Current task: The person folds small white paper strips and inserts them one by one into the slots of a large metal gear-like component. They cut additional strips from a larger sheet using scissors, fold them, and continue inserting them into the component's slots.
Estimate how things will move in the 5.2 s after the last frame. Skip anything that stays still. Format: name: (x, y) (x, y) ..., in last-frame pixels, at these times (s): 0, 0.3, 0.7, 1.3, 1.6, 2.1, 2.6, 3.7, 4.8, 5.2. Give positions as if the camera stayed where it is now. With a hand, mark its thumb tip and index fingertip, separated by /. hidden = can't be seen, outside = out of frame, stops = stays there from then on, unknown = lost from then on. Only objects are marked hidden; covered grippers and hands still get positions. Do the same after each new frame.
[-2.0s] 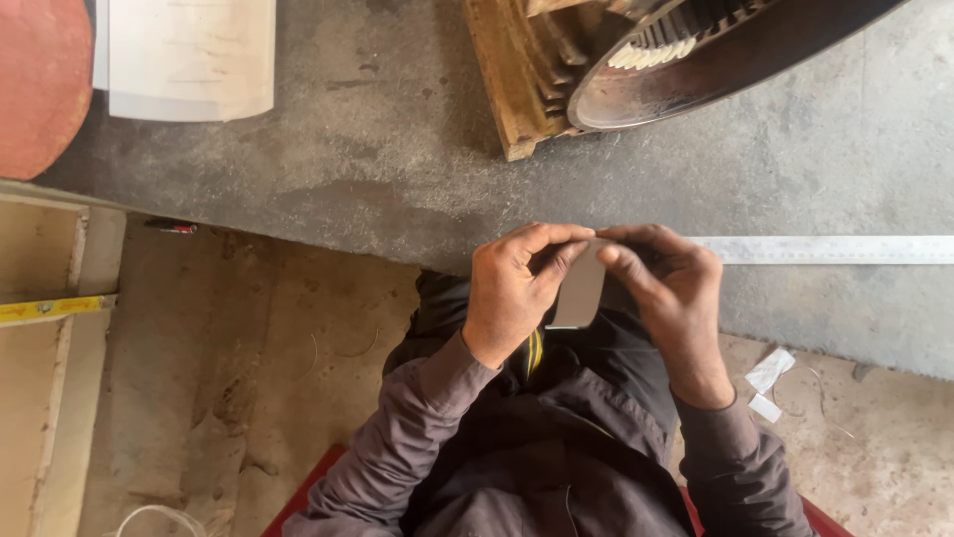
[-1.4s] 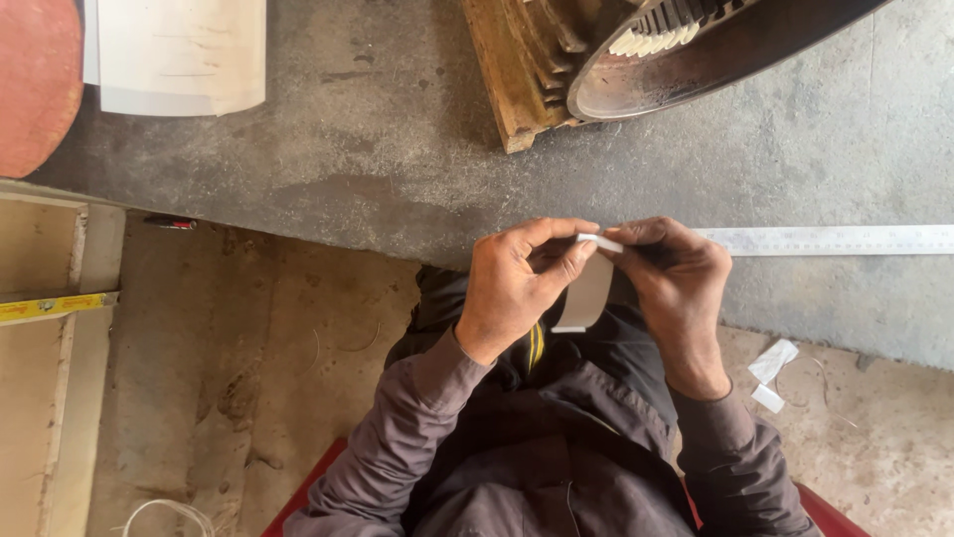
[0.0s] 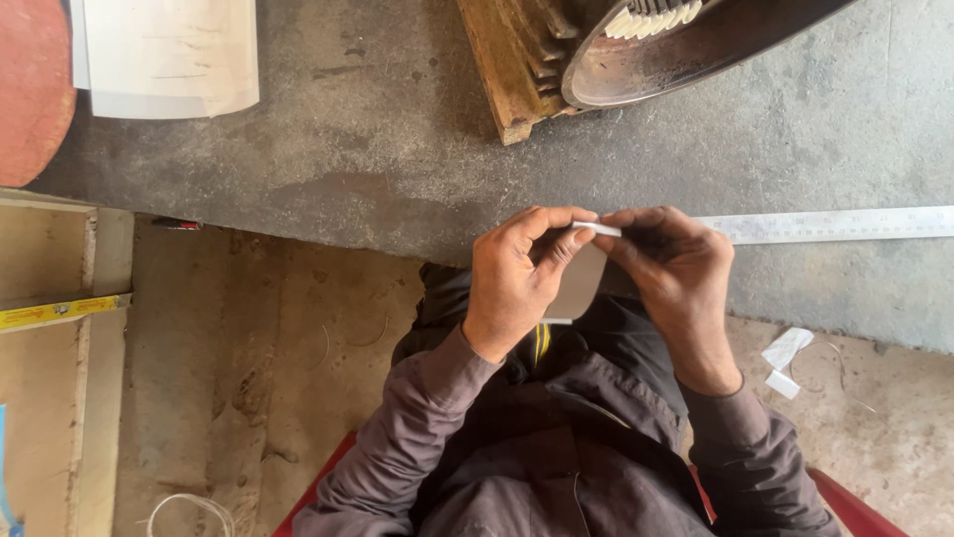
white paper strip: (580, 277) (578, 274) (583, 273) (584, 270) (585, 269) (585, 271) (582, 270) (526, 176) (546, 228) (548, 235)
steel ruler: (842, 225) (842, 225) (842, 225) (842, 225) (842, 225) (842, 225) (842, 225) (910, 240) (902, 195) (864, 178)
left hand: (591, 233)/(588, 217) (588, 232)/(585, 217) (588, 230)/(585, 215) (587, 229)/(581, 217) (585, 226)/(580, 217) (594, 234)/(587, 226) (586, 229)/(584, 229) (635, 212)/(634, 195) (663, 316)/(638, 229) (661, 312)/(639, 229)
right hand: (606, 238)/(613, 223) (605, 241)/(608, 221) (606, 235)/(609, 222) (605, 236)/(609, 224) (605, 233)/(608, 224) (607, 236)/(610, 226) (603, 241)/(606, 232) (675, 249)/(681, 201) (655, 211)/(657, 201) (661, 213)/(652, 203)

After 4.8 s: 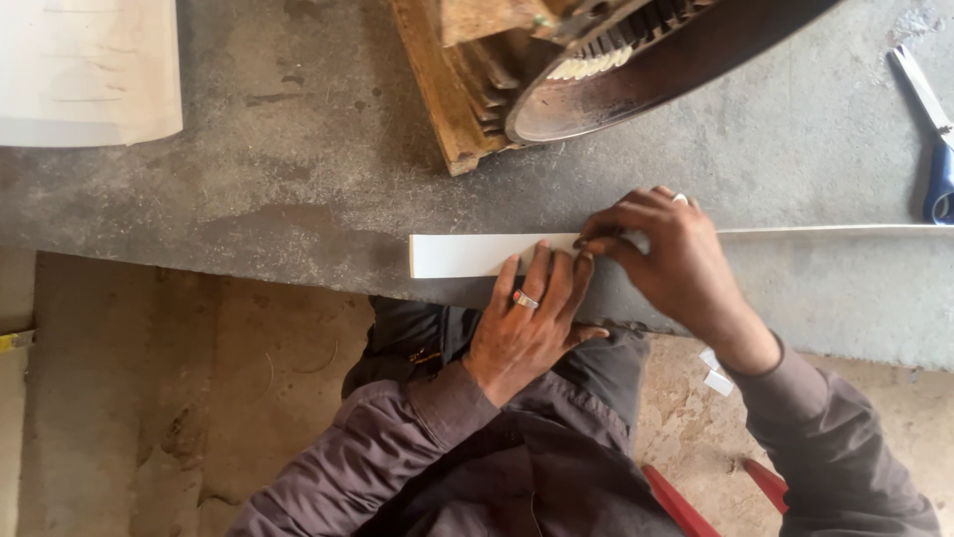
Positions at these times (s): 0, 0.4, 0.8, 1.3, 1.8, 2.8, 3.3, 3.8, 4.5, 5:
white paper strip: (495, 255) (498, 261) (502, 262) (498, 251) (499, 254) (509, 251) (536, 309) (431, 282) (469, 254) (475, 249)
steel ruler: (805, 231) (783, 222) (788, 223) (813, 250) (785, 259) (825, 240) (825, 240) (825, 240) (823, 254) (770, 250)
left hand: (609, 337)/(582, 255) (607, 333)/(584, 255) (609, 335)/(585, 257) (588, 323)/(567, 252) (568, 312)/(563, 256) (438, 245)/(401, 222) (542, 281)/(542, 252) (544, 274)/(524, 263) (579, 283)/(554, 241) (592, 326)/(562, 257)
right hand: (597, 238)/(599, 228) (602, 240)/(594, 230) (602, 220)/(604, 215) (596, 227)/(593, 207) (602, 268)/(593, 246) (566, 260)/(576, 239) (572, 261)/(586, 238) (562, 277)/(572, 255) (606, 208)/(605, 191) (588, 232)/(561, 220)

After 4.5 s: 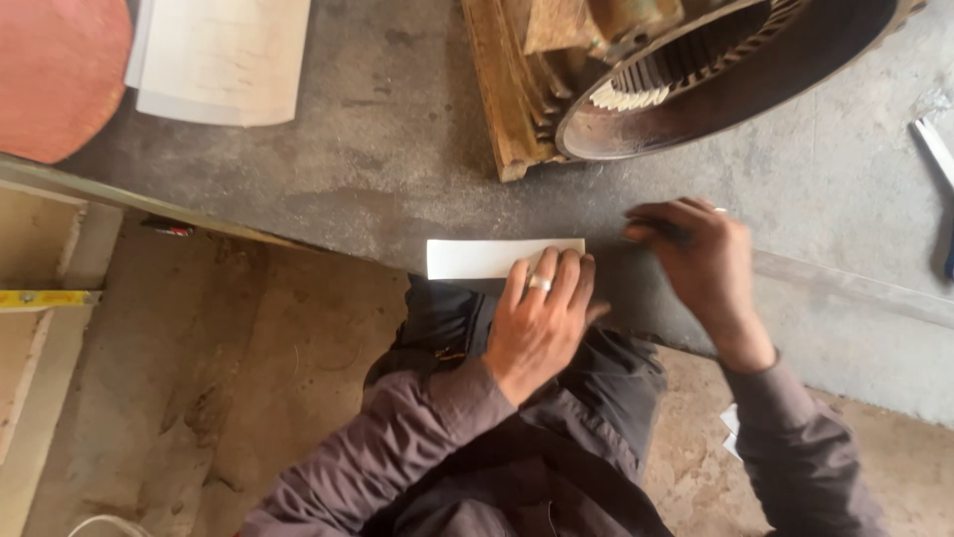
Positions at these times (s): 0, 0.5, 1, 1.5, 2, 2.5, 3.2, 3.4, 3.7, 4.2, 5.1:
white paper strip: (504, 258) (510, 254) (516, 261) (512, 246) (506, 247) (511, 242) (512, 237) (511, 256) (507, 262) (608, 277) (646, 250)
steel ruler: (827, 277) (791, 279) (802, 277) (847, 295) (860, 303) (807, 283) (855, 297) (915, 296) (871, 290) stops
left hand: (602, 297)/(582, 255) (609, 338)/(588, 270) (612, 340)/(594, 274) (603, 329)/(589, 260) (601, 332)/(586, 263) (582, 326)/(570, 257) (581, 324)/(568, 250) (586, 327)/(570, 274) (595, 308)/(588, 299) (576, 292)/(585, 253) (593, 250)/(600, 218)
right hand: (633, 229)/(633, 213) (614, 250)/(591, 237) (620, 237)/(603, 222) (617, 242)/(633, 211) (614, 238)/(609, 226) (607, 240)/(596, 223) (631, 289)/(617, 273) (666, 257)/(641, 239) (636, 303)/(646, 285) (625, 300)/(654, 301) (628, 260)/(663, 226)

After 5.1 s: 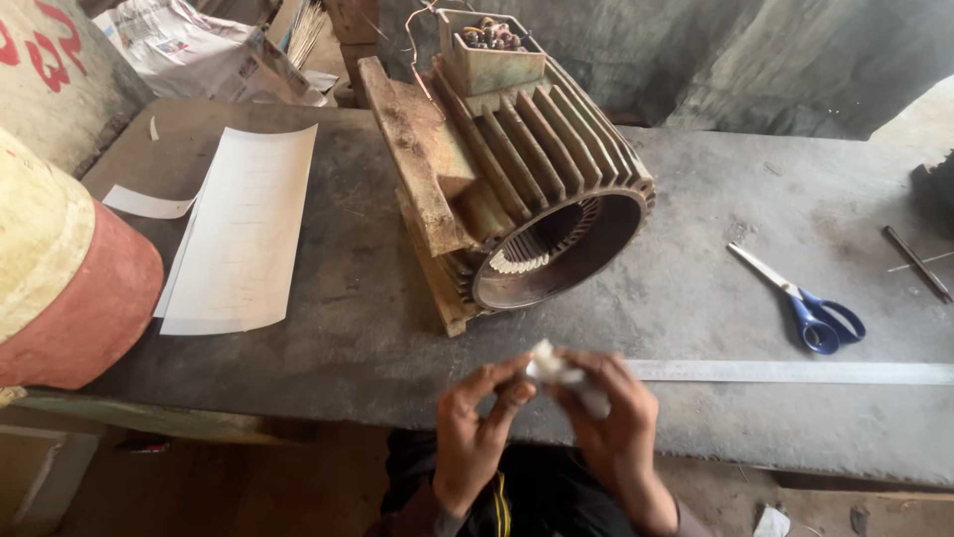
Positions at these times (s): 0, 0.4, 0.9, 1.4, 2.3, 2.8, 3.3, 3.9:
white paper strip: (563, 374) (600, 293) (600, 304) (593, 303) (569, 271) (568, 283) (574, 287) (563, 267)
left hand: (522, 382)/(523, 357) (485, 341)/(484, 326) (491, 348)/(491, 340) stops
right hand: (556, 386)/(571, 354) (567, 271)/(570, 260) (561, 268)/(565, 256) (554, 259)/(563, 254) (551, 265)/(564, 258) (550, 278)/(564, 259) (559, 292)/(575, 267) (566, 271)/(567, 272)

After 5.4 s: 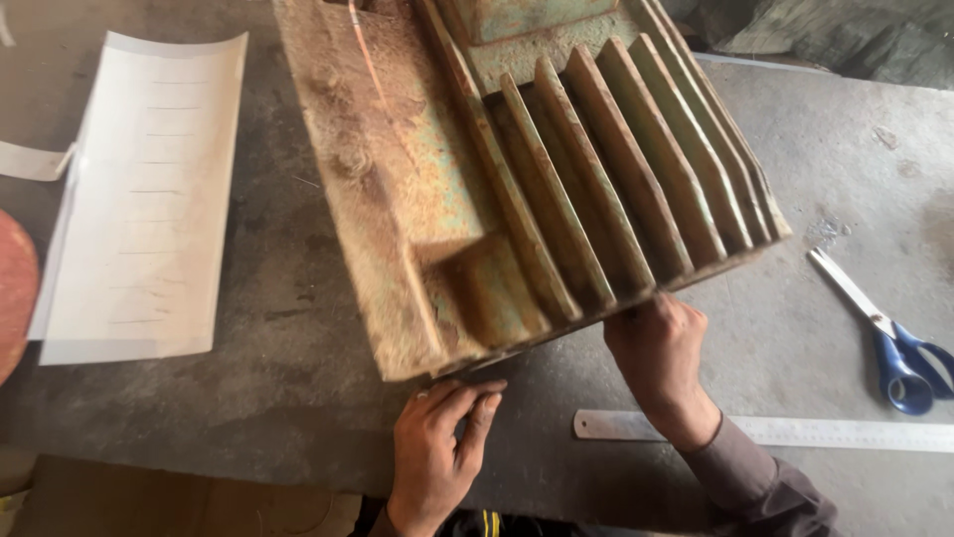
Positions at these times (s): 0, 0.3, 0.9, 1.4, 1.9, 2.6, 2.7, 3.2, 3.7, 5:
large white sheet with pencil marks: (149, 194) (149, 194) (149, 194) (149, 194) (149, 194) (149, 194) (149, 194) (149, 194) (149, 194) (475, 440)
left hand: (493, 397)/(497, 390) (489, 397)/(497, 387) (466, 393)/(479, 375) (471, 390)/(482, 373) (474, 399)/(486, 384) (479, 405)/(492, 393) (478, 404)/(490, 392) (453, 420)/(469, 403) (87, 330)/(24, 319) outside
right hand: (619, 294)/(626, 316) (594, 357)/(600, 349) (516, 198)/(511, 183) (540, 194)/(534, 183) (581, 294)/(585, 286) (609, 299)/(602, 298) (607, 297)/(604, 297) (603, 409)/(602, 398) (629, 395)/(634, 384) (576, 476)/(569, 465)

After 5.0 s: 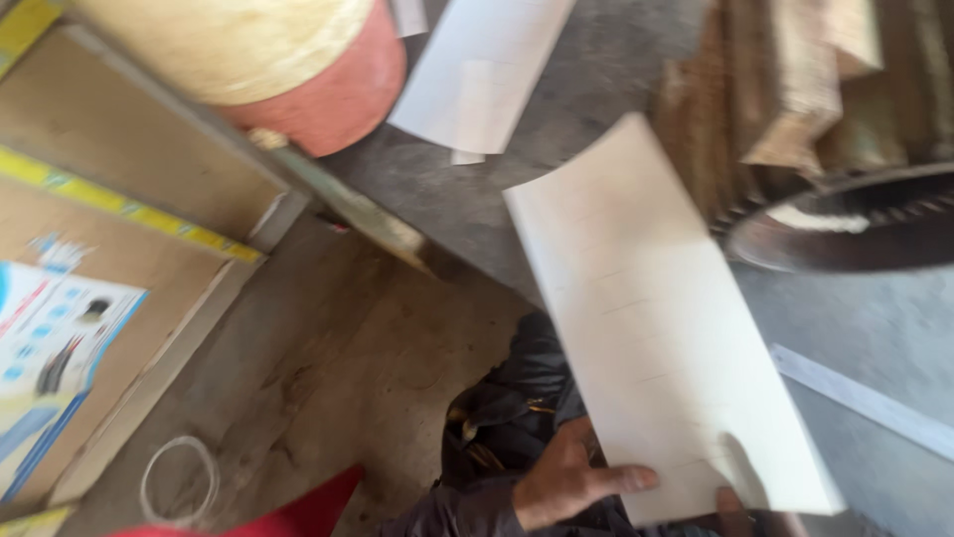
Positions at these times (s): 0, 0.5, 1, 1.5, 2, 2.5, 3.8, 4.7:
large white sheet with pencil marks: (663, 328) (563, 318) (584, 327) (588, 333) (583, 320) (579, 311) (598, 304) (595, 304)
blue-handled scissors: outside outside outside outside outside (722, 500) stops
left hand: (635, 469)/(643, 435) (635, 441)/(632, 438) (652, 430)/(647, 436) (664, 432)/(664, 434) (676, 415)/(683, 413) (673, 399)/(690, 402) (685, 405)/(696, 397) (683, 407)/(693, 397)
right hand: (719, 430)/(710, 423) outside outside outside outside/(682, 518) outside/(692, 465) outside/(692, 477) (666, 536)/(693, 485)

